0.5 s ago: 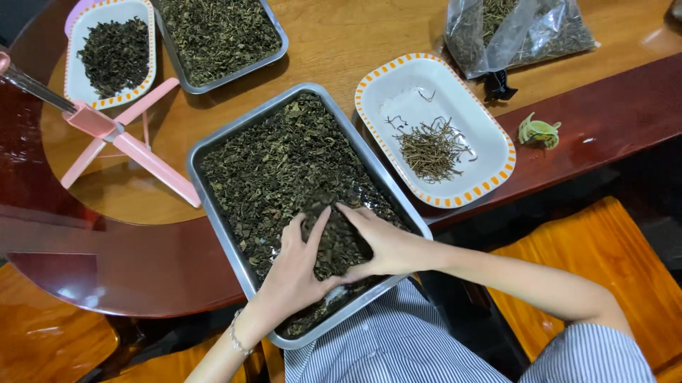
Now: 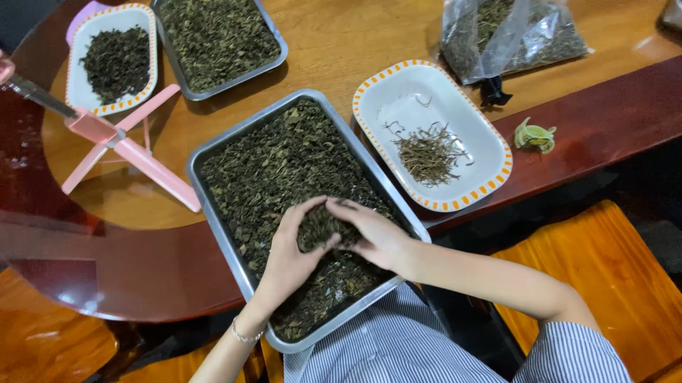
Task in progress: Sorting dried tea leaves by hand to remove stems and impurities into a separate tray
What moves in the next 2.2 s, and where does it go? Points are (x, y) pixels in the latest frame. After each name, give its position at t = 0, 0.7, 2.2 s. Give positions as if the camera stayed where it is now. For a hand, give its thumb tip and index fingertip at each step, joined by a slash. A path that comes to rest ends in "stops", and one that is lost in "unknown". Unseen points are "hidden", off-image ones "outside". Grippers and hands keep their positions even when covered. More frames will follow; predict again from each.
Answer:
handful of dried tea leaves: (322, 228) (331, 209) (331, 222)
left hand: (340, 238)/(326, 194) (298, 212)/(298, 187) (317, 213)/(311, 215)
right hand: (323, 204)/(320, 199) (343, 176)/(327, 180) (333, 189)/(316, 195)

